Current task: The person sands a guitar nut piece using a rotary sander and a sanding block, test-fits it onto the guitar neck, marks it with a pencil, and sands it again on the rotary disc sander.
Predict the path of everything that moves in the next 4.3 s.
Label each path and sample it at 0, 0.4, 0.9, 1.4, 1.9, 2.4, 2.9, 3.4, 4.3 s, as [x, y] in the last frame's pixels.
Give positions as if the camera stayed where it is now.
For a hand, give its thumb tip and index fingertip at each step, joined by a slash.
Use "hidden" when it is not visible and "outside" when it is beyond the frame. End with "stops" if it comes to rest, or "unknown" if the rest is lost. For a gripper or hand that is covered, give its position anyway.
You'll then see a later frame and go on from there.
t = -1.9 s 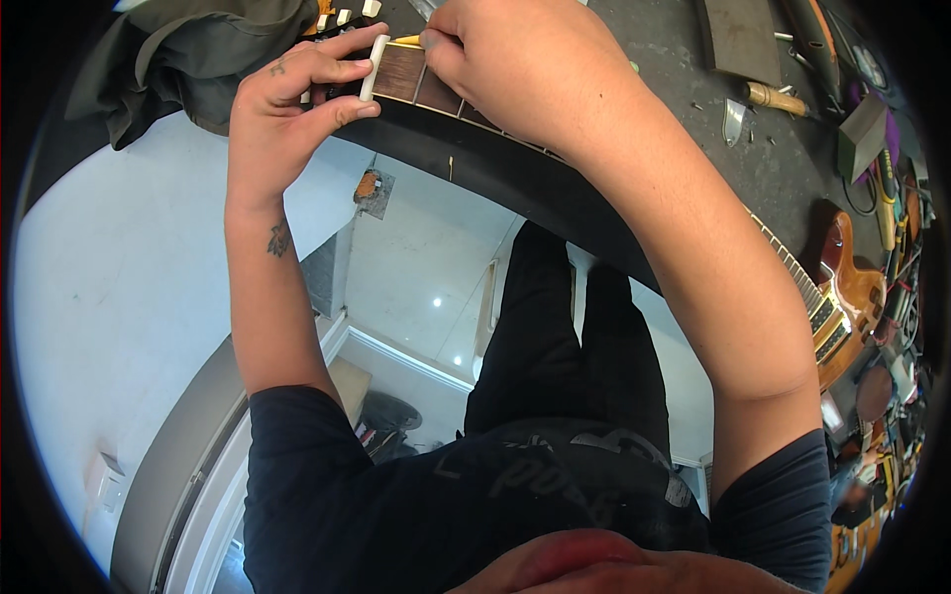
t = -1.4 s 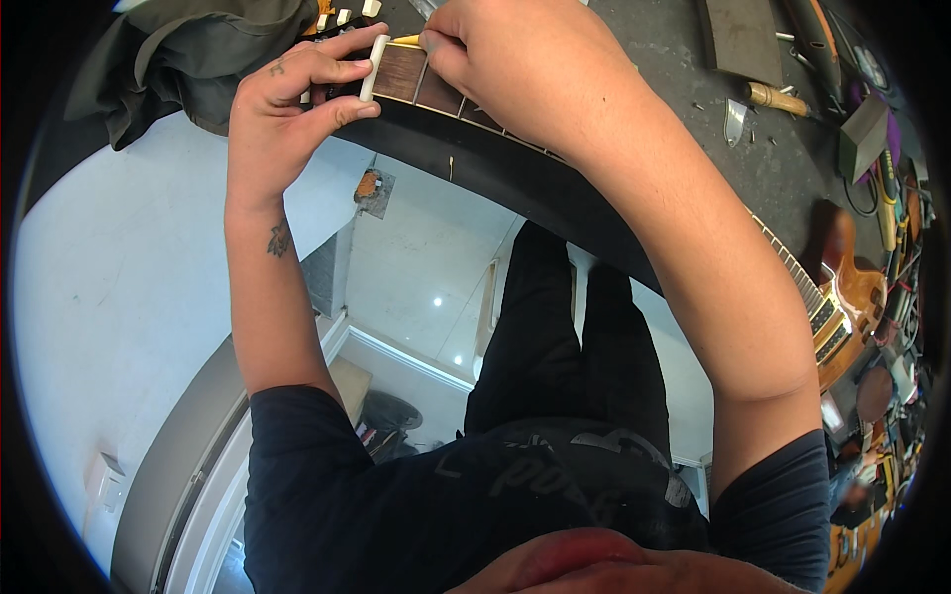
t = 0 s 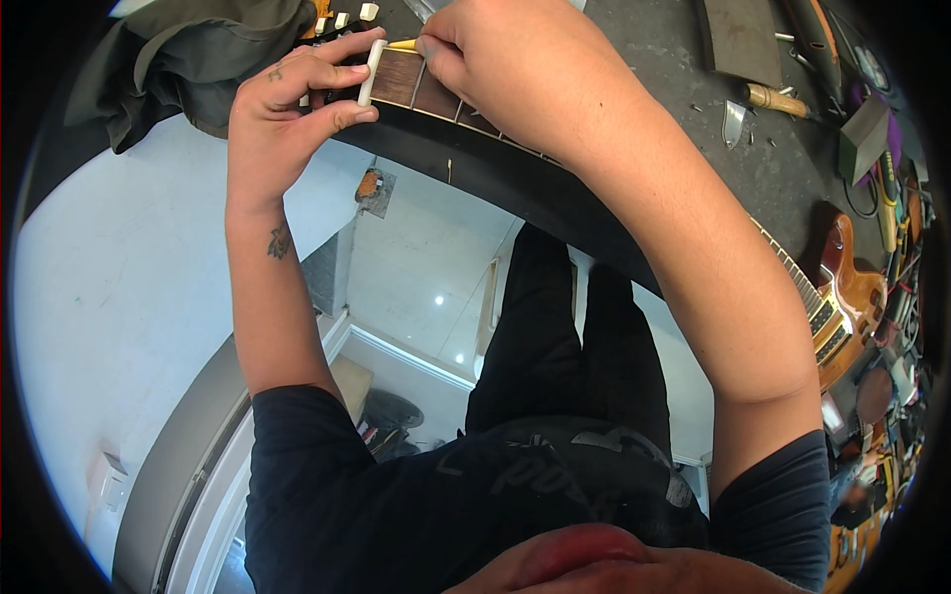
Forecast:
yellow pencil: [403, 45] [404, 37] [391, 159] [396, 131] [394, 115] stops
right hand: [437, 50]/[472, 67] [428, 42]/[449, 54] [446, 206]/[452, 170] [406, 150]/[414, 172] [396, 133]/[409, 164] [393, 133]/[406, 164] [391, 133]/[404, 163] [391, 131]/[403, 160] [390, 132]/[399, 155]

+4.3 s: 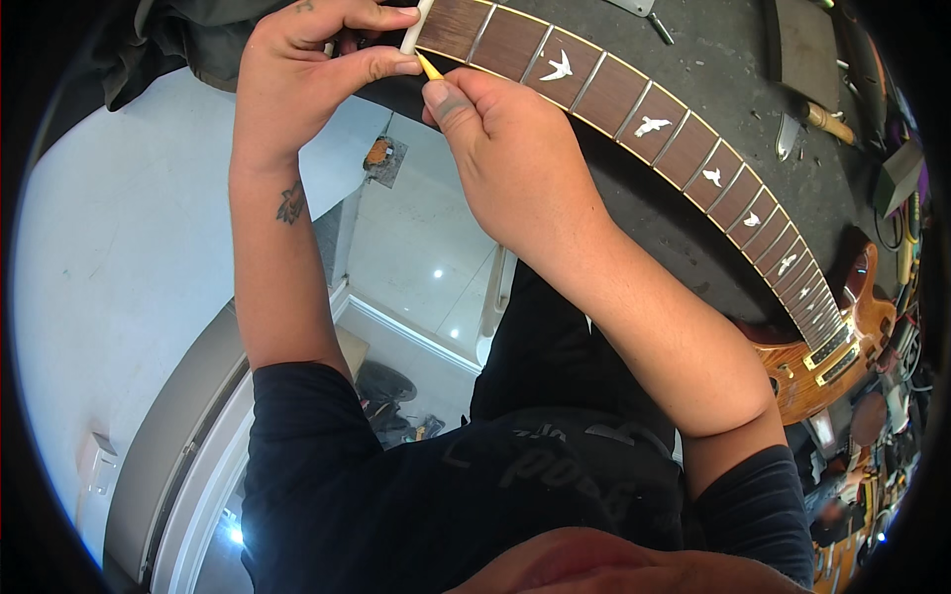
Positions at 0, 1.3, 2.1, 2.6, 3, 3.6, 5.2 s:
white guitar nut: [416, 25] [369, 28] [754, 485] [747, 493] [727, 469] [636, 350] hidden
yellow pencil: [429, 68] [700, 108] [766, 110] stops
left hand: [413, 68]/[403, 27] [373, 94]/[336, 7] [697, 484]/[750, 449] [739, 480]/[753, 470] [720, 462]/[725, 457] [634, 353]/[636, 349] [874, 417]/[883, 419]
right hand: [431, 91]/[435, 118] [703, 145]/[691, 144] [740, 444]/[764, 410] [671, 440]/[672, 431] [661, 416]/[663, 409] [543, 339]/[540, 329] [867, 442]/[878, 439]

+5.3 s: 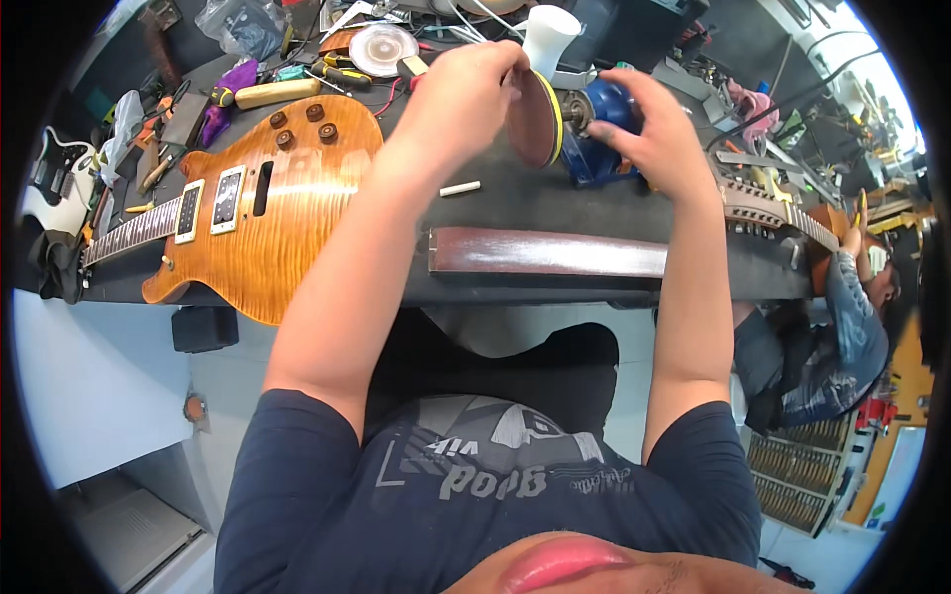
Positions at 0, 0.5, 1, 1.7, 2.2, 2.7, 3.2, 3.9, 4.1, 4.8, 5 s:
blue rotary sander: [602, 122] [601, 123] [616, 125] [608, 119] [601, 119] [599, 115] [626, 120] stops
reddish sandpaper disc: [532, 119] [524, 112] [513, 114] [526, 119] [502, 114] [477, 121] [501, 123] [525, 116] stops
long sanding beam: [548, 254] [548, 254] [625, 261] [728, 267] stops
left hand: [508, 82]/[523, 61] [511, 69]/[518, 53] [551, 281]/[566, 228] [521, 75]/[530, 60] [453, 103]/[467, 97] [418, 91]/[426, 84] [475, 80]/[480, 76] [518, 80]/[521, 67] [529, 85]/[534, 76] [517, 76]/[515, 66] [484, 85]/[490, 75]
right hand: [598, 118]/[609, 70] [585, 136]/[601, 77] [688, 287]/[693, 249] [608, 141]/[620, 82] [593, 137]/[608, 71] [592, 136]/[605, 72] [531, 150]/[559, 126] [525, 152]/[557, 151] [524, 149]/[556, 155] [525, 145]/[557, 152] [516, 161]/[552, 155]

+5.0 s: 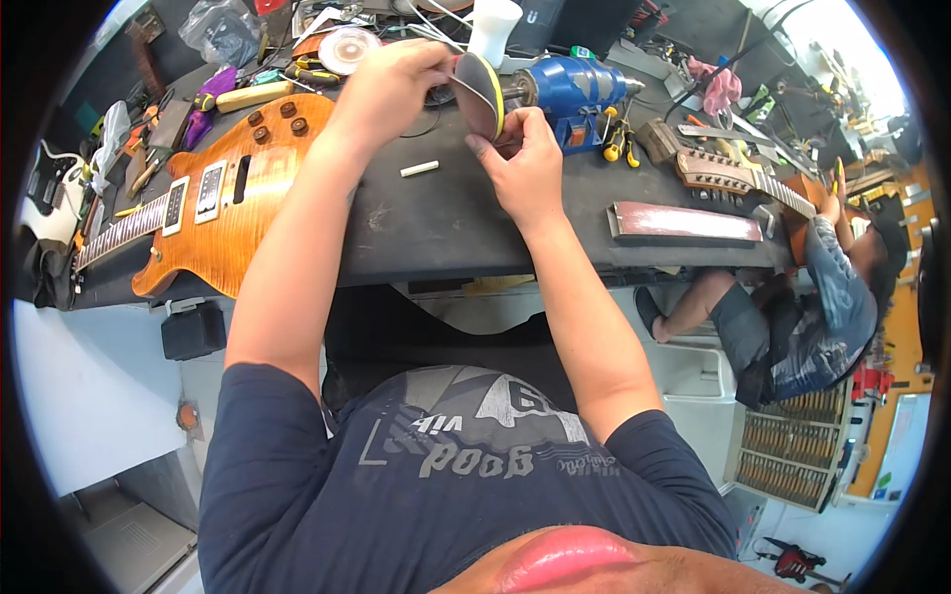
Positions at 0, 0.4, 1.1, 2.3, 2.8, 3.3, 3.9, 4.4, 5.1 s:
reddish sandpaper disc: [474, 104] [436, 95] [452, 104] [449, 96] [459, 98] [470, 100] [473, 98] [477, 99] [471, 71]
left hand: [436, 72]/[441, 62] [370, 79]/[388, 69] [410, 95]/[422, 89] [412, 97]/[422, 85] [428, 96]/[430, 95] [443, 97]/[438, 100] [453, 98]/[449, 101] [458, 99]/[457, 102] [504, 63]/[454, 76]
right hand: [470, 139]/[504, 132] [464, 141]/[501, 106] [470, 148]/[502, 106] [477, 143]/[498, 109] [479, 139]/[501, 107] [476, 140]/[502, 109] [474, 141]/[501, 111] [473, 139]/[501, 110] [478, 134]/[497, 127]

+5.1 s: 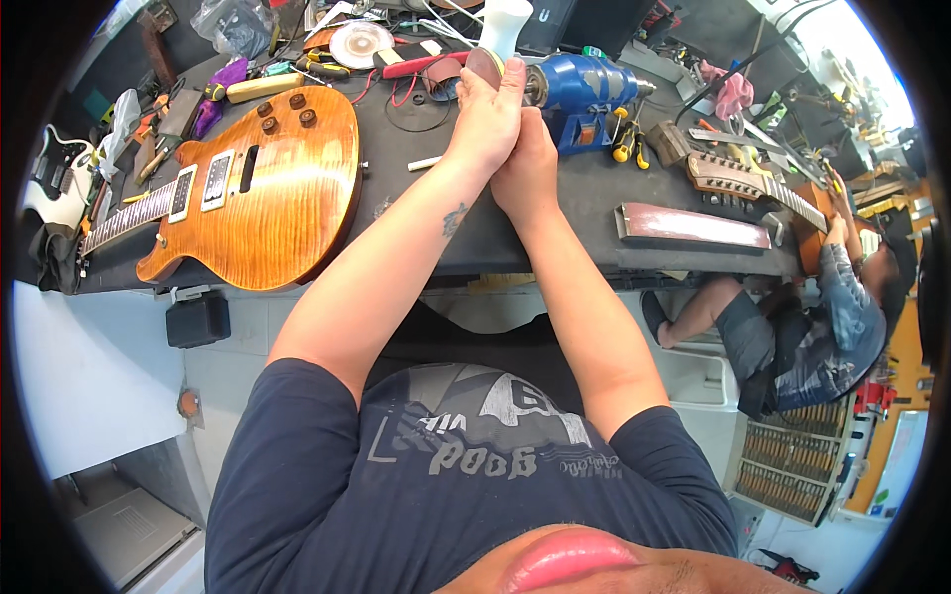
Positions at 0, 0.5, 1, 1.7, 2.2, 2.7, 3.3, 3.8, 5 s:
white guitar nut: [423, 163] hidden hidden hidden [442, 158] [433, 151] [455, 169] [462, 170] [440, 193]
reddish sandpaper disc: [481, 67] [497, 103] [510, 143] stops
left hand: [514, 60]/[464, 72] [491, 44]/[495, 47] [492, 125]/[492, 103] [491, 141]/[498, 125] [437, 154]/[436, 129] [421, 156]/[423, 149] [450, 172]/[463, 174] [457, 171]/[469, 179] [115, 175]/[115, 175]
right hand: [487, 131]/[506, 123] [496, 138]/[511, 129] [515, 170]/[537, 163] [519, 157]/[544, 156] [567, 104]/[553, 112] [610, 141]/[623, 109] [588, 141]/[597, 138] [593, 145]/[596, 144] [668, 179]/[661, 171]

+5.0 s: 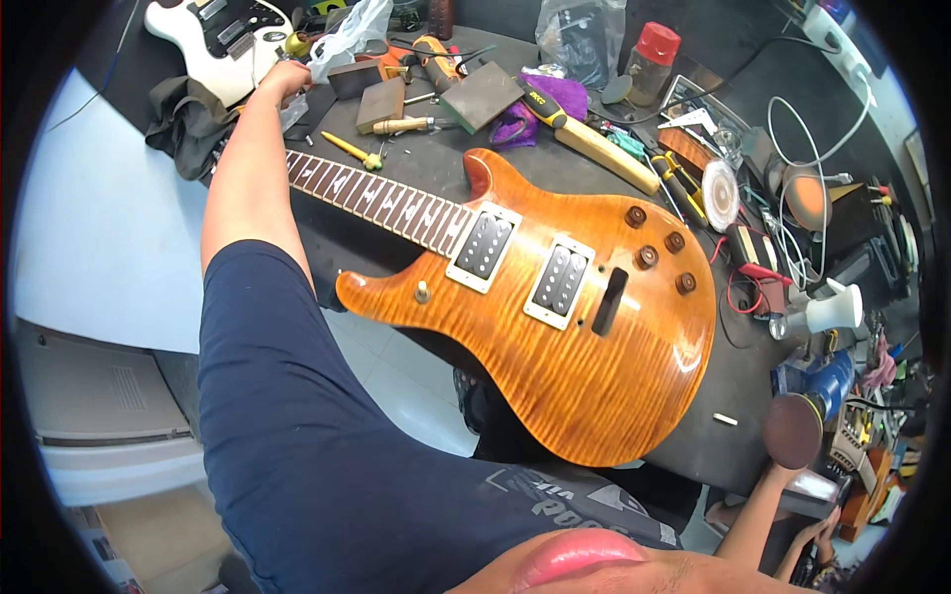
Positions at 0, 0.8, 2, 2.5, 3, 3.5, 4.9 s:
gray-green sanding block: [481, 97] [481, 97] [481, 97] [478, 92] [475, 89] [475, 11] [517, 71]
small bottle with blue cap: hidden hidden [754, 476] hidden [838, 548] hidden hidden
left hand: [310, 80]/[308, 79] [294, 72]/[292, 66] [741, 493]/[765, 475] [544, 75]/[540, 64] [475, 107]/[448, 96] [481, 16]/[466, 28] [359, 69]/[360, 64]
right hand: [813, 427]/[810, 413] [813, 428]/[805, 411] [716, 488]/[754, 426] unknown

